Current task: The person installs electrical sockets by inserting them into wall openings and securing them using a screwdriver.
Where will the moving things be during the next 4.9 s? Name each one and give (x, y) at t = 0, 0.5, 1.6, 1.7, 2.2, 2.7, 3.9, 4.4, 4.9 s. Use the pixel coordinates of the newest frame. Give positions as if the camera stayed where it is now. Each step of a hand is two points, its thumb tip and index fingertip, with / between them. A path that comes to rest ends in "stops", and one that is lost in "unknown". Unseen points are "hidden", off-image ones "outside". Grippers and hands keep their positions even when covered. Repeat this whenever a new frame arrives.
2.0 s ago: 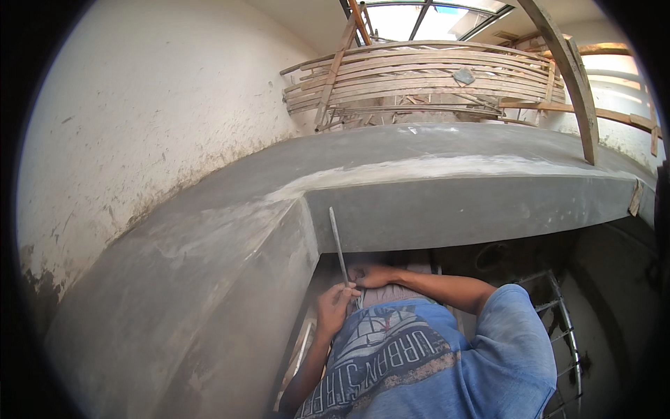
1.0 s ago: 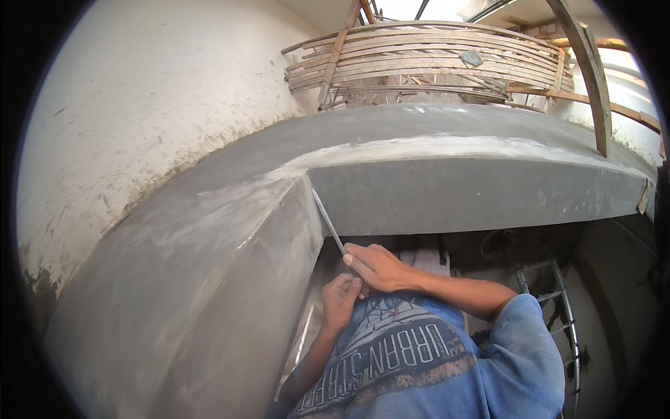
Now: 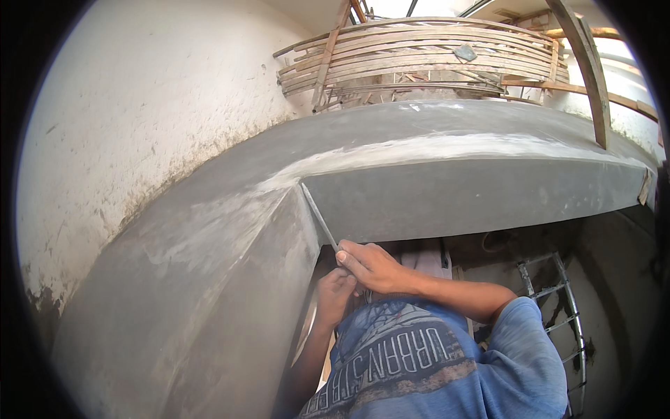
thin gray rod: (319, 217) (312, 202) (396, 215) stops
left hand: (353, 276)/(357, 276) (323, 244)/(331, 241) (308, 322)/(309, 316) (289, 324)/(290, 316) (231, 318)/(235, 299) stops
right hand: (344, 257)/(351, 263) (399, 276)/(391, 273) (315, 327)/(312, 324) (292, 325)/(289, 321) (240, 306)/(237, 304) stops

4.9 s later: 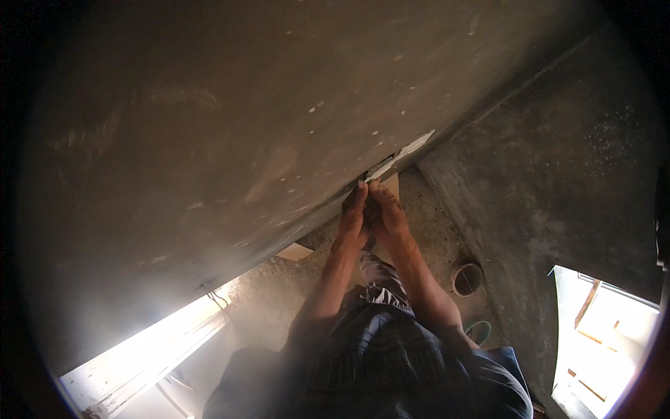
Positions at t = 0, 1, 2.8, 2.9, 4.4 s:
left hand: (359, 183)/(375, 179) (359, 183)/(375, 180) (355, 188)/(366, 181) (358, 190)/(368, 182) (420, 287)/(422, 291)
right hand: (376, 188)/(369, 187) (373, 186)/(368, 192) (367, 189)/(362, 188) (366, 190)/(363, 188) outside

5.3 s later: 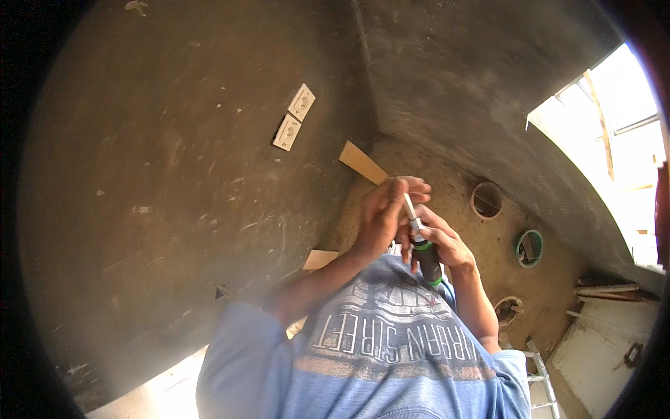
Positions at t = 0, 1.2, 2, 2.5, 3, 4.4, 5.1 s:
green and black screwdriver: (422, 243) (369, 251) (341, 286) (343, 297) (354, 287) (333, 179) (331, 180)
left hand: (403, 186)/(417, 185) (343, 250)/(345, 246) (315, 283)/(316, 279) (302, 265)/(315, 265) (323, 252)/(335, 254) (296, 158)/(291, 155) (295, 157)/(290, 154)
right hand: (426, 227)/(404, 221) (376, 261)/(380, 256) (348, 295)/(351, 288) (330, 283)/(331, 290) (342, 265)/(341, 277) (354, 196)/(348, 176) (356, 185)/(346, 183)

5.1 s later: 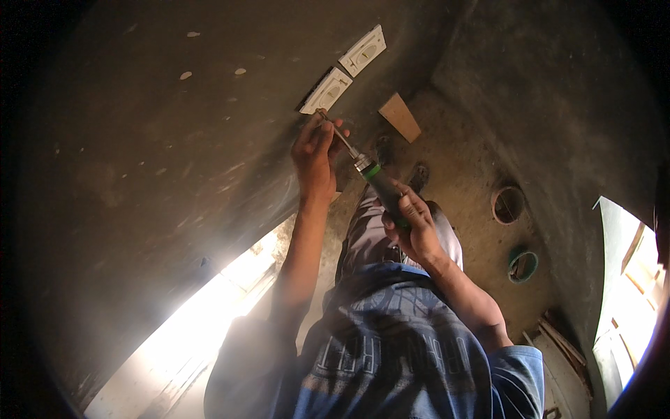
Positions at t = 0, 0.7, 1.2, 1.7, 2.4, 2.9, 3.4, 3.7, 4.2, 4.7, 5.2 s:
green and black screwdriver: (371, 171) (370, 169) (378, 161) (380, 161) (379, 164) (382, 163) (374, 166) (379, 164) (376, 164) (375, 160) (375, 157)
left hand: (330, 125)/(322, 111) (374, 172)/(372, 146) (379, 156)/(378, 139) (371, 154)/(368, 133) (316, 118)/(360, 84) (319, 117)/(339, 97) (382, 171)/(390, 143) (388, 163)/(384, 145) (377, 164)/(378, 147) (375, 158)/(376, 133) (369, 158)/(373, 131)
right hand: (404, 200)/(389, 181) (410, 188)/(390, 191) (428, 183)/(403, 186) (409, 195)/(409, 177) (406, 204)/(411, 182) (424, 188)/(409, 178) (411, 200)/(408, 180) (414, 203)/(410, 183) (418, 190)/(396, 182) (406, 197)/(414, 170) (404, 197)/(412, 173)

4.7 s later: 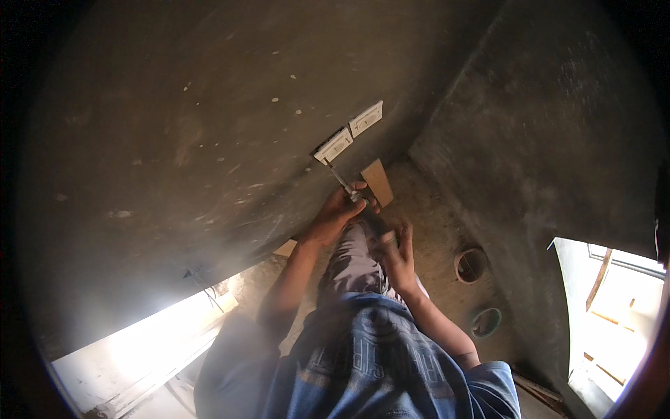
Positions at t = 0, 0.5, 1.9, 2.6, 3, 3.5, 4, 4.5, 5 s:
green and black screwdriver: (362, 205) (363, 203) (377, 203) (386, 191) (391, 186) (386, 193) (389, 185) stops
left hand: (363, 203)/(365, 185) (359, 202)/(363, 183) (359, 183)/(370, 180) (369, 170)/(381, 168) (381, 175)/(391, 170) (394, 185)/(382, 167) (392, 185)/(386, 170) (394, 181)/(382, 164) (389, 182)/(381, 163)
right hand: (384, 236)/(391, 217) (382, 236)/(390, 218) (392, 230)/(394, 215) (398, 225)/(407, 204) (421, 210)/(410, 201) (420, 217)/(418, 199) (408, 217)/(412, 199) (414, 213)/(424, 193) (415, 207)/(419, 188)

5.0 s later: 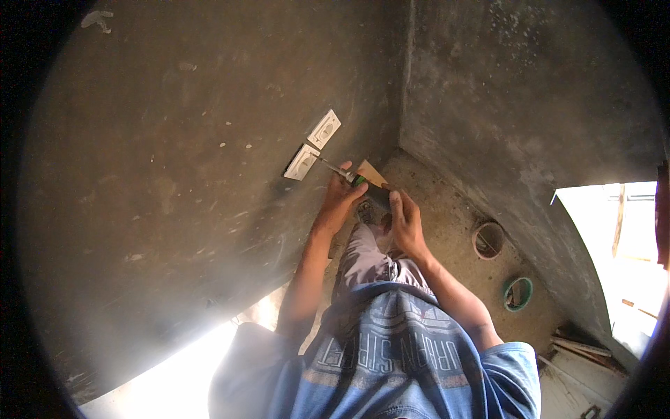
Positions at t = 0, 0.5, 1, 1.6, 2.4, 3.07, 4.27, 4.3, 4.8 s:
green and black screwdriver: (360, 181) (351, 183) (353, 179) (356, 185) (355, 186) (353, 184) (364, 242) (365, 245) (348, 264)
left hand: (360, 181)/(353, 165) (341, 175)/(336, 160) (325, 163)/(339, 160) (324, 160)/(335, 165) (350, 180)/(349, 171) (336, 166)/(342, 165) (333, 198)/(345, 201) (334, 201)/(346, 204) (318, 228)/(321, 231)
right hand: (390, 198)/(391, 179) (370, 205)/(384, 174) (368, 213)/(367, 188) (384, 204)/(382, 192) (385, 203)/(391, 181) (379, 204)/(383, 190) (382, 257)/(372, 252) (382, 259)/(372, 255) (361, 281)/(360, 273)

